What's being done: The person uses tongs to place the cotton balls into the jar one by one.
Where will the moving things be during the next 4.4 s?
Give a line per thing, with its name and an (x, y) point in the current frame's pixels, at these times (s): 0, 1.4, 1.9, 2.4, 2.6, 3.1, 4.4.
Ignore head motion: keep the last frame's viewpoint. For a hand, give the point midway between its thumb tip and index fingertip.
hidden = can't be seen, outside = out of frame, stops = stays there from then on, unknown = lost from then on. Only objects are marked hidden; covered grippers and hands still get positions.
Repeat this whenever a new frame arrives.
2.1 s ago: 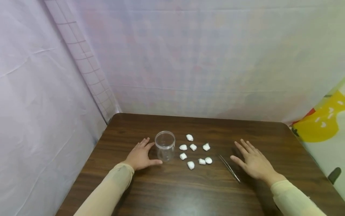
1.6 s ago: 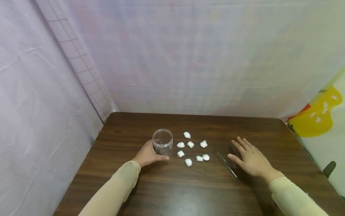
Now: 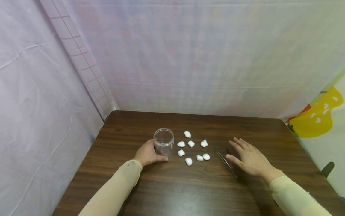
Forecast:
metal tweezers: (226, 164) (224, 160) (222, 159) (220, 157) (221, 157) (221, 152) (217, 155)
right hand: (232, 148) (228, 161) (228, 161) (226, 160) (226, 159) (229, 155) (226, 155)

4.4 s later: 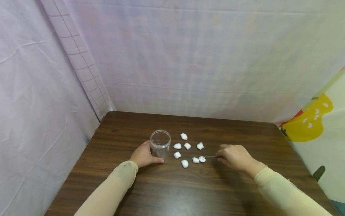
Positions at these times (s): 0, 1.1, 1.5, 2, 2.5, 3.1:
metal tweezers: (213, 157) (213, 157) (213, 155) (212, 152) (204, 140) (181, 130)
white cotton ball: (202, 159) (203, 159) (202, 157) (201, 154) (193, 142) (170, 132)
right hand: (221, 158) (222, 156) (221, 155) (220, 152) (213, 140) (190, 130)

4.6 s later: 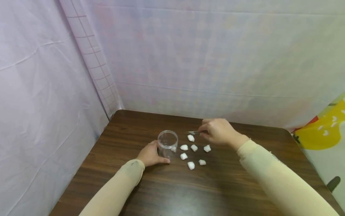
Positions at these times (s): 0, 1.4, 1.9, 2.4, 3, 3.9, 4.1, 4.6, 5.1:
metal tweezers: (197, 132) (217, 147) (217, 147) (216, 146) (218, 145) (212, 135) (205, 129) (186, 127) (181, 134)
white cotton ball: (207, 148) (207, 148) (207, 148) (207, 148) (208, 147) (200, 137) (194, 132) (175, 130) (170, 138)
right hand: (204, 133) (225, 147) (225, 147) (225, 147) (226, 145) (219, 136) (213, 131) (195, 128) (190, 133)

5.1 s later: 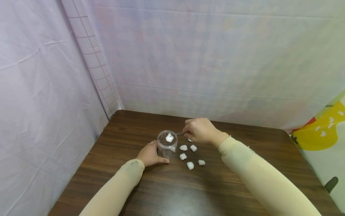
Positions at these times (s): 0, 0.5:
white cotton ball: (169, 138) (165, 146)

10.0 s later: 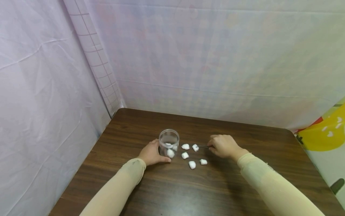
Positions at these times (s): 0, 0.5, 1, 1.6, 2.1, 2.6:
metal tweezers: (205, 146) (205, 146) (206, 145) (206, 144) (206, 141) (202, 134)
white cotton ball: (196, 148) (196, 147) (196, 147) (196, 146) (195, 142) (191, 136)
right hand: (213, 146) (213, 146) (214, 145) (215, 145) (215, 142) (211, 135)

